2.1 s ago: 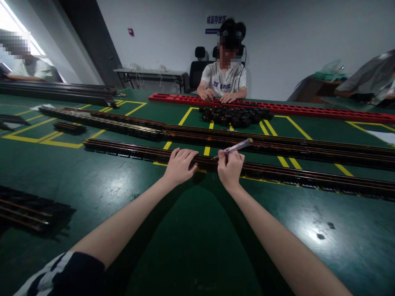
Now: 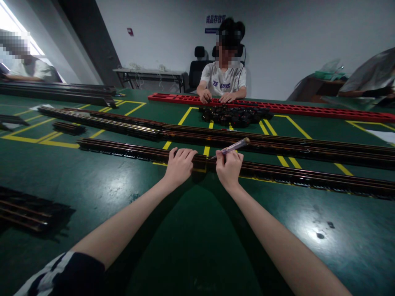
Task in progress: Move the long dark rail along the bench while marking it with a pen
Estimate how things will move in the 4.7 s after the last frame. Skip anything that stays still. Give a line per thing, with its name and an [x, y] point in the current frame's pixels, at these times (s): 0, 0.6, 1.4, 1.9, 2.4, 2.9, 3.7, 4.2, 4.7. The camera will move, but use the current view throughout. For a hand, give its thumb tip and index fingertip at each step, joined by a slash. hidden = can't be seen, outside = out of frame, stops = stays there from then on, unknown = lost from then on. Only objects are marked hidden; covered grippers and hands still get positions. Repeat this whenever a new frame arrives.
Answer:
long dark rail with copper strips: [237, 168] [235, 168] [235, 168] [232, 167] [231, 167] [231, 167] [224, 166] [223, 166] [216, 165]

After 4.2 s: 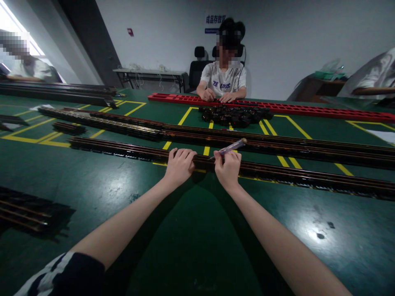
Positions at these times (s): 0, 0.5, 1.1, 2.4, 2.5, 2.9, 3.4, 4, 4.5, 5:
long dark rail with copper strips: [223, 166] [216, 165] [215, 165] [215, 165] [215, 165] [214, 165] [212, 164] [209, 164] stops
left hand: [191, 161]/[197, 156] [188, 162]/[196, 154] [188, 161]/[195, 154] [196, 165]/[199, 154] [198, 165]/[198, 156] [200, 165]/[196, 156] [196, 162]/[196, 155] stops

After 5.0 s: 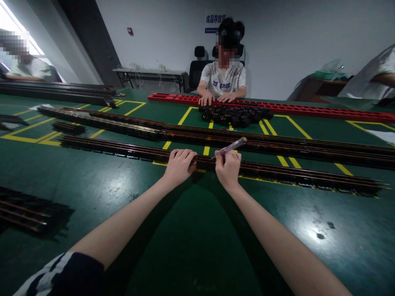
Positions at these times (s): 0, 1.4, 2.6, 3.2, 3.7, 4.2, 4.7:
long dark rail with copper strips: [207, 164] [200, 162] [200, 162] [197, 162] [196, 162] [195, 162] [190, 161]

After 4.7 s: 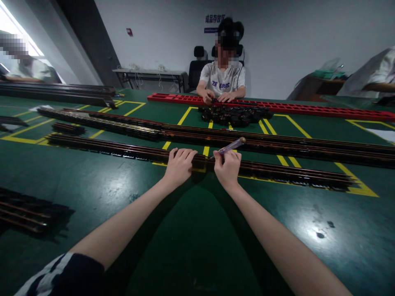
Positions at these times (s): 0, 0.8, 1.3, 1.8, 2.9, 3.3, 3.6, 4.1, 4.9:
long dark rail with copper strips: [190, 161] [189, 161] [189, 161] [189, 161] [187, 160] [187, 161] [186, 161] [183, 160] [182, 159]
left hand: [188, 163]/[197, 154] [188, 163]/[196, 154] [188, 163]/[196, 154] [187, 163]/[196, 154] [199, 164]/[196, 155] [198, 163]/[196, 154] [197, 162]/[196, 154] [195, 162]/[197, 154] [193, 162]/[196, 153]

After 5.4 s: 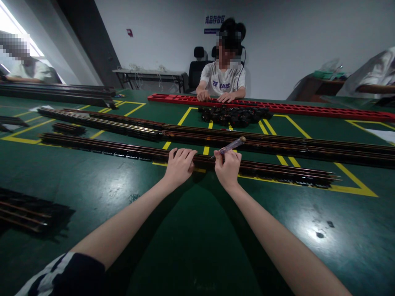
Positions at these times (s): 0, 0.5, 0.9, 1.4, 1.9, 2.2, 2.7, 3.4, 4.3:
long dark rail with copper strips: [180, 160] [176, 159] [175, 159] [175, 158] [171, 157] stops

